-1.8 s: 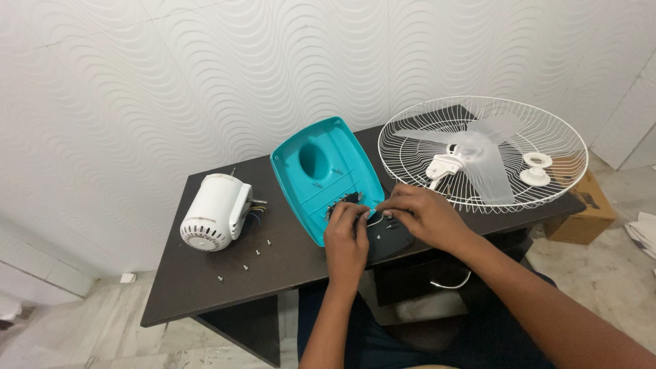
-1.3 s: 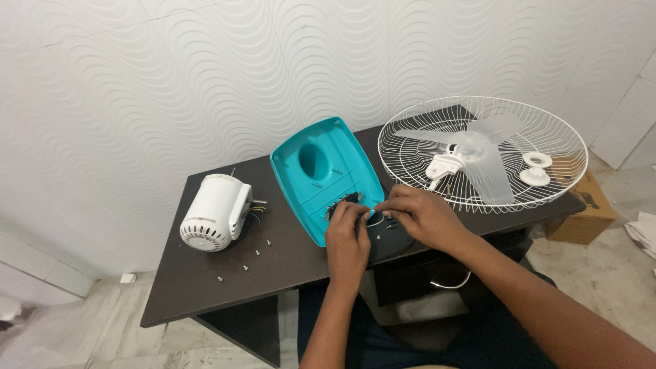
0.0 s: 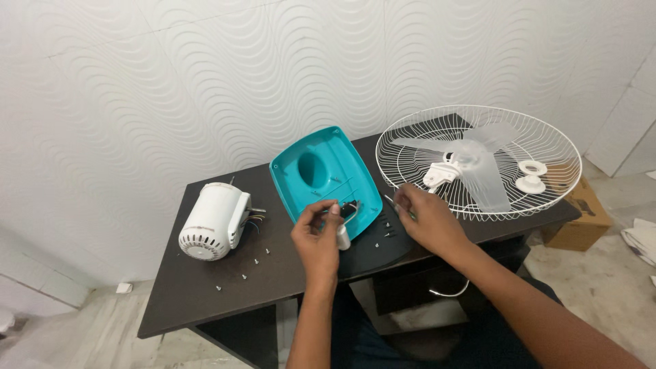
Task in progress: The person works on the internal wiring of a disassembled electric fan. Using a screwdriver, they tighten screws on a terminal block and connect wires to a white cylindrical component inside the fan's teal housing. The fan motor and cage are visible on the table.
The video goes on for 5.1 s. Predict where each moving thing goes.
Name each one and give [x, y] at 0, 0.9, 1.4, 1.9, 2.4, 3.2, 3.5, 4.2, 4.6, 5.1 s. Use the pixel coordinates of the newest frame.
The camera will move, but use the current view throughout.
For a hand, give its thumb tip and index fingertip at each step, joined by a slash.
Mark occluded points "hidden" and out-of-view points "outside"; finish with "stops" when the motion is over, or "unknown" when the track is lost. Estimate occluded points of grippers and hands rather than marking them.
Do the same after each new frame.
white cylindrical capacitor with wires: [342, 237] [346, 222] [380, 199] [379, 215] [369, 224] [368, 235] [391, 245] hidden hidden hidden
green-handled screwdriver: [404, 210] [415, 223] [422, 231] stops
left hand: [338, 207]/[336, 202] [333, 197]/[331, 193] [334, 226]/[317, 213] [345, 221]/[331, 209] [338, 210]/[342, 209] [332, 227]/[340, 225] [327, 220]/[312, 206] [336, 220]/[326, 210] [341, 219]/[328, 209] [341, 217]/[338, 219]
right hand: [398, 209]/[401, 203] [352, 230]/[348, 206] [370, 204]/[362, 179] [369, 220]/[351, 204] [356, 229]/[343, 207] [361, 193]/[355, 190] [355, 213]/[355, 204] [350, 209]/[351, 204] [346, 215]/[346, 210] [349, 214]/[345, 208]

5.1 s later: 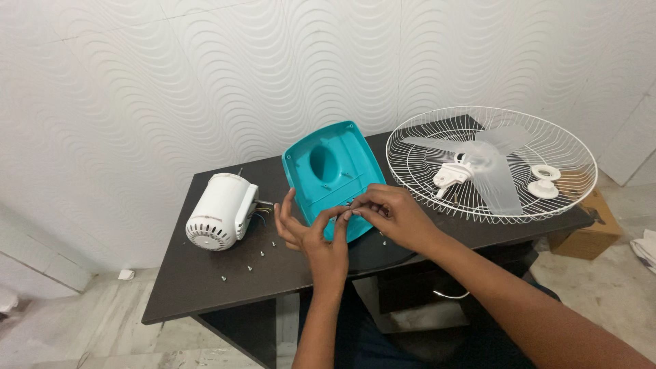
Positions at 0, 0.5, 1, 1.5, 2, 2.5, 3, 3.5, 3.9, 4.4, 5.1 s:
left hand: [350, 215]/[347, 216] [344, 213]/[338, 210] [358, 212]/[354, 209] [355, 214]/[352, 210] [348, 200]/[350, 220] [356, 215]/[356, 205] [316, 201]/[318, 204] [343, 217]/[299, 191] stops
right hand: [359, 213]/[354, 206] [360, 215]/[359, 209] [364, 213]/[365, 208] [367, 214]/[360, 208] [369, 216]/[366, 209] [368, 214]/[366, 207] [371, 206]/[366, 201] [361, 208]/[364, 204] [359, 207]/[361, 204] [358, 208]/[361, 204] [358, 206]/[356, 202]

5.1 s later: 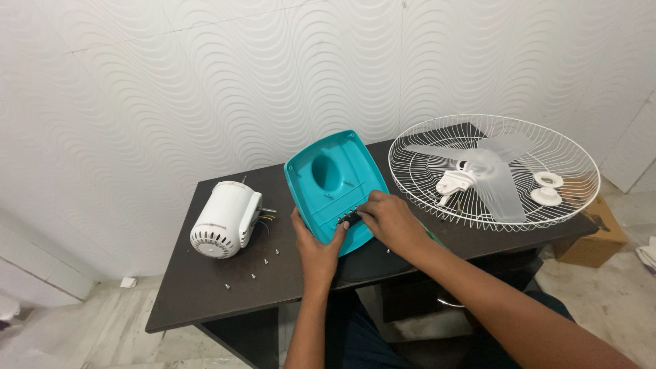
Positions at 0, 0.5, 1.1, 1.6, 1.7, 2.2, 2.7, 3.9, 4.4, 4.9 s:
white cylindrical capacitor with wires: hidden hidden hidden hidden hidden hidden hidden [390, 241] [370, 245] [347, 223]
left hand: [347, 224]/[304, 201] [346, 224]/[305, 200] [347, 224]/[304, 202] [346, 224]/[303, 202] [346, 225]/[303, 202] [347, 224]/[304, 202] [346, 224]/[305, 202] [395, 251]/[377, 251] [376, 248]/[362, 247] [348, 225]/[340, 221]

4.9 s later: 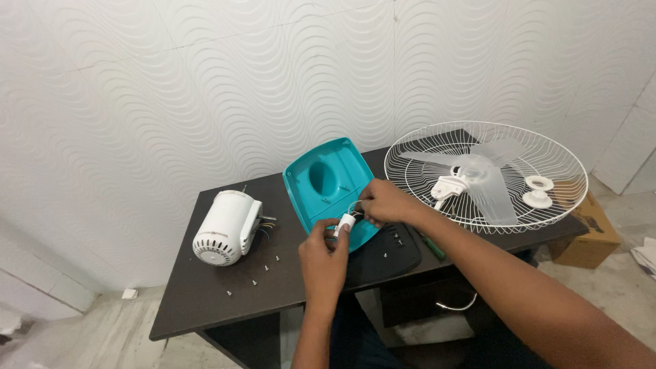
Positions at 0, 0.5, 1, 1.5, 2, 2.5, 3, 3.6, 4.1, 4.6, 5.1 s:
white cylindrical capacitor with wires: [345, 224] [338, 203] [336, 201] [342, 199] [346, 204] stops
small silver screw: [396, 237] [396, 237] hidden hidden hidden [398, 228] [391, 216] [359, 185] [353, 188] [345, 191] [341, 192]
left hand: [346, 226]/[338, 223] [334, 203]/[328, 199] [333, 202]/[325, 195] [338, 201]/[329, 191] [340, 203]/[333, 197] [341, 203]/[334, 196] [341, 204]/[333, 199] [341, 204]/[335, 209] [339, 203]/[335, 207] [339, 204]/[331, 197] [341, 203]/[333, 192]
right hand: [359, 207]/[360, 213] [371, 212]/[357, 209] [359, 224]/[355, 214] [356, 225]/[353, 215] [375, 224]/[372, 213] [398, 233]/[398, 227] [391, 219]/[393, 218] [359, 187]/[358, 181] [355, 189]/[353, 184] [349, 194]/[346, 188] [344, 194]/[341, 188]

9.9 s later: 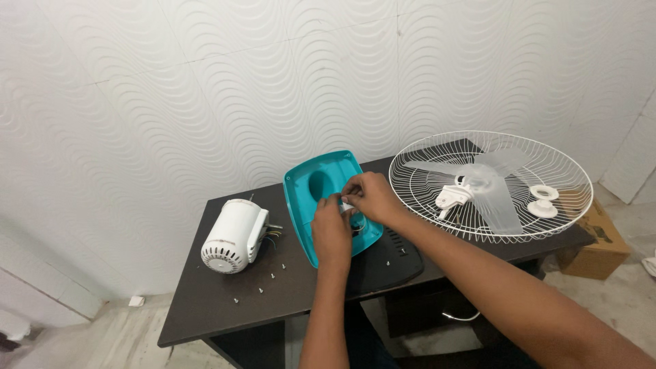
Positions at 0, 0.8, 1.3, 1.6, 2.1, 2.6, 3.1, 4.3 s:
green-handled screwdriver: hidden hidden [431, 243] [429, 210] [368, 184] [361, 185] [359, 185] [356, 191]
right hand: [344, 199]/[345, 196] [347, 200]/[343, 188] [440, 250]/[442, 250] [418, 214]/[425, 210] [374, 200]/[359, 186] [365, 200]/[351, 187] [365, 198]/[350, 186] [354, 204]/[362, 195]

